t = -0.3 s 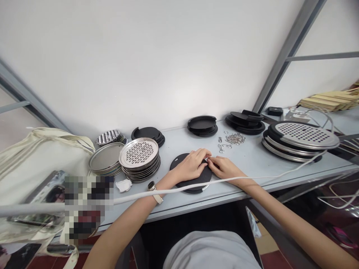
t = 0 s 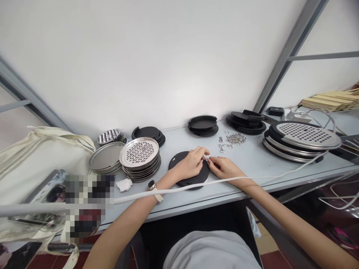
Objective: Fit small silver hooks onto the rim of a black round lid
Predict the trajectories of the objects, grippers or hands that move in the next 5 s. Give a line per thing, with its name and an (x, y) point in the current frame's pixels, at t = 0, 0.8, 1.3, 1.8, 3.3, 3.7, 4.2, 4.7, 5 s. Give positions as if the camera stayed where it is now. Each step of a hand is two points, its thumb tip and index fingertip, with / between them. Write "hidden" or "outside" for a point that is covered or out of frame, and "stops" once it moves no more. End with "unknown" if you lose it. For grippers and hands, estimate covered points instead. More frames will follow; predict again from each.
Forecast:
left hand: (201, 161)/(210, 157) (208, 166)/(209, 158) (208, 165)/(211, 158) (207, 165)/(212, 158) stops

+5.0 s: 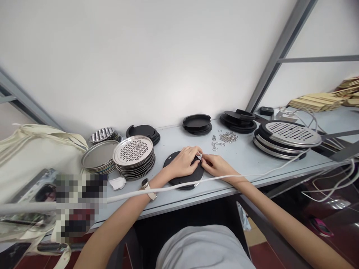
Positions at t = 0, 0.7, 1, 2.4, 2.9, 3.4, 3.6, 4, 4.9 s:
right hand: (202, 161)/(205, 167) (202, 159)/(207, 166) (202, 159)/(206, 166) (204, 155)/(205, 156) (204, 155)/(203, 157) (201, 157)/(204, 161) (201, 157)/(203, 160) (202, 158)/(200, 162) (202, 159)/(201, 164)

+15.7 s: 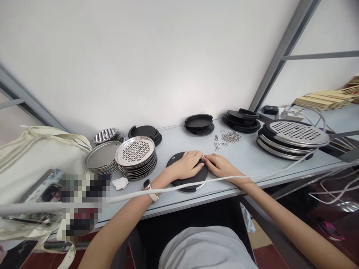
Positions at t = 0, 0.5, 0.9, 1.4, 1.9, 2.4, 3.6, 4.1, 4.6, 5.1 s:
right hand: (204, 159)/(205, 167) (205, 161)/(208, 168) (205, 161)/(208, 168) (207, 164)/(210, 168) (207, 164)/(210, 169) (207, 166)/(210, 169) (207, 165)/(212, 169) (206, 163)/(210, 170) stops

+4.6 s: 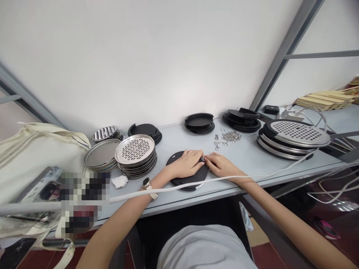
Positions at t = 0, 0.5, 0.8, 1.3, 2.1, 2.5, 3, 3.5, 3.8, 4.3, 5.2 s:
left hand: (204, 163)/(204, 162) (205, 163)/(204, 163) (205, 163)/(204, 163) (205, 163)/(204, 162) (205, 164)/(207, 160) (205, 164)/(207, 159) (202, 162)/(205, 156) (203, 164)/(204, 161) (203, 164)/(207, 154) (202, 163)/(208, 152) (200, 161)/(204, 150)

